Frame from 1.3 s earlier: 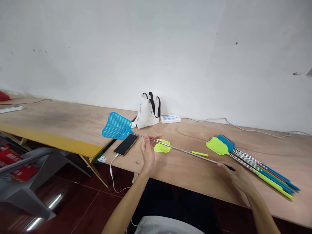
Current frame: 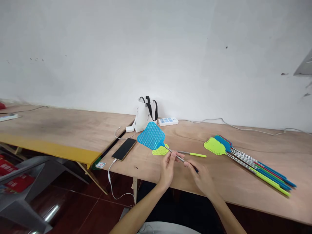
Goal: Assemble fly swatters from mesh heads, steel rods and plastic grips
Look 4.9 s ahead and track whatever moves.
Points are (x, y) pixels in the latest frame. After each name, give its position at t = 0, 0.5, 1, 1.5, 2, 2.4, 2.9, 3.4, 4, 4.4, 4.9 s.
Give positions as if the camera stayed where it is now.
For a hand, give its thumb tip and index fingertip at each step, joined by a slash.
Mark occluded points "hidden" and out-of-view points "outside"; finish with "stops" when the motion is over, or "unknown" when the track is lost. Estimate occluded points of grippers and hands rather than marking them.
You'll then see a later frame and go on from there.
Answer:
blue telescopic fly swatter: (152, 136) (155, 136) (157, 140) (165, 140) (169, 143) (148, 134) (138, 132) (137, 135) (151, 141) (141, 138) (101, 132)
left hand: (174, 152)/(181, 155) (174, 149)/(178, 149) (176, 153)/(184, 158) (178, 152)/(182, 153) (184, 159)/(187, 160) (165, 144)/(167, 146) (157, 140)/(161, 144) (160, 145)/(166, 149) (174, 153)/(183, 158) (163, 146)/(168, 152) (122, 133)/(128, 139)
right hand: (186, 162)/(183, 167) (184, 162)/(180, 165) (183, 163)/(179, 166) (183, 162)/(178, 165) (185, 163)/(178, 164) (184, 165)/(182, 171) (191, 162)/(190, 166) (190, 163)/(187, 164) (185, 164)/(181, 162) (190, 162)/(187, 164) (222, 161)/(220, 161)

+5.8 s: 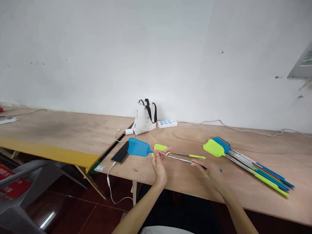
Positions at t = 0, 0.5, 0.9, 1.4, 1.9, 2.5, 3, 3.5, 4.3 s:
blue telescopic fly swatter: (139, 148) (158, 152) (163, 152) (159, 164) stops
left hand: (156, 150)/(163, 157) (173, 158)/(181, 161) (180, 156)/(185, 160) (194, 173)/(193, 185) (188, 173)/(186, 179) stops
right hand: (193, 163)/(189, 163) (183, 167)/(178, 167) (189, 164)/(188, 164) (185, 170)/(182, 172) (190, 172)/(179, 164) (190, 173)/(179, 163) (190, 173)/(179, 163) (190, 173)/(179, 164) (185, 157)/(183, 154)

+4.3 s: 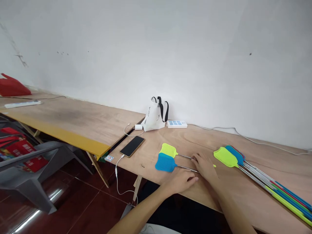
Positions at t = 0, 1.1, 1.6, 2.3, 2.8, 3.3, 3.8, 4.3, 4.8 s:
lime green telescopic fly swatter: (169, 151) (170, 142) (152, 135) (137, 129) (111, 124) (107, 123) (105, 127) (116, 128) (145, 143)
left hand: (197, 179)/(191, 183) (189, 156)/(193, 159) (171, 144)/(172, 147) (164, 142)/(166, 148) (131, 128)/(135, 134) (123, 126)/(131, 135) (120, 129)/(129, 138) (134, 132)/(142, 140) (169, 153)/(176, 155)
right hand: (193, 160)/(191, 157) (200, 169)/(196, 168) (202, 169)/(198, 172) (202, 169)/(198, 171) (232, 174)/(229, 177) (234, 176)/(231, 177) (234, 179)/(230, 176) (221, 173)/(216, 175) (196, 170)/(192, 174)

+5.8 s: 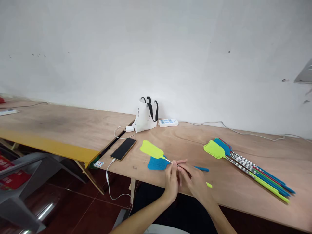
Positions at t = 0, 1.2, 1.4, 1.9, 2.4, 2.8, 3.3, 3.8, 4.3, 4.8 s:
lime green telescopic fly swatter: (152, 150) (89, 133) (90, 133) (90, 135) (87, 138) (85, 139) (73, 139) (73, 139) (71, 138) (108, 139)
left hand: (177, 160)/(186, 163) (107, 133)/(116, 141) (108, 133)/(118, 140) (107, 134)/(119, 138) (92, 139)/(112, 143) (94, 138)/(112, 145) (84, 140)/(105, 147) (86, 140)/(106, 147) (98, 140)/(113, 147) (135, 144)/(146, 149)
right hand: (181, 168)/(175, 169) (218, 162)/(215, 163) (217, 161)/(217, 162) (219, 159)/(220, 162) (220, 159)/(222, 163) (219, 160)/(221, 166) (211, 159)/(213, 163) (211, 161)/(211, 163) (209, 160)/(210, 164) (194, 160)/(195, 166)

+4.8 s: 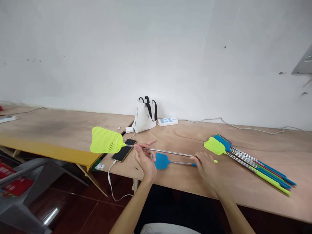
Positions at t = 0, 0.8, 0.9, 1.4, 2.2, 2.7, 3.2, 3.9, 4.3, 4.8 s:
lime green telescopic fly swatter: (107, 141) (143, 149) (153, 146) (157, 142) (156, 146) (161, 147) (164, 152) stops
left hand: (134, 145)/(146, 149) (167, 155)/(178, 157) (175, 159)/(187, 161) (175, 151)/(182, 155) (175, 155)/(182, 159) (181, 155)/(186, 159) (193, 173)/(191, 182) (187, 170)/(183, 177) (182, 168)/(181, 174) (184, 166)/(182, 172)
right hand: (195, 157)/(196, 164) (188, 166)/(187, 170) (185, 168)/(182, 168) (188, 163)/(183, 163) (182, 165)/(177, 164) (195, 158)/(194, 159) (201, 161)/(188, 153) (194, 160)/(194, 163) (187, 168)/(189, 174) (187, 168)/(189, 174)

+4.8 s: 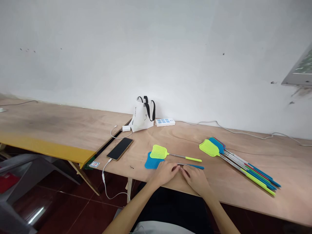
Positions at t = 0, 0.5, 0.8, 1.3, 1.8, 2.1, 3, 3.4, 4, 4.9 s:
right hand: (182, 169)/(183, 175) (188, 165)/(187, 177) (193, 165)/(188, 174) (184, 168)/(186, 174) stops

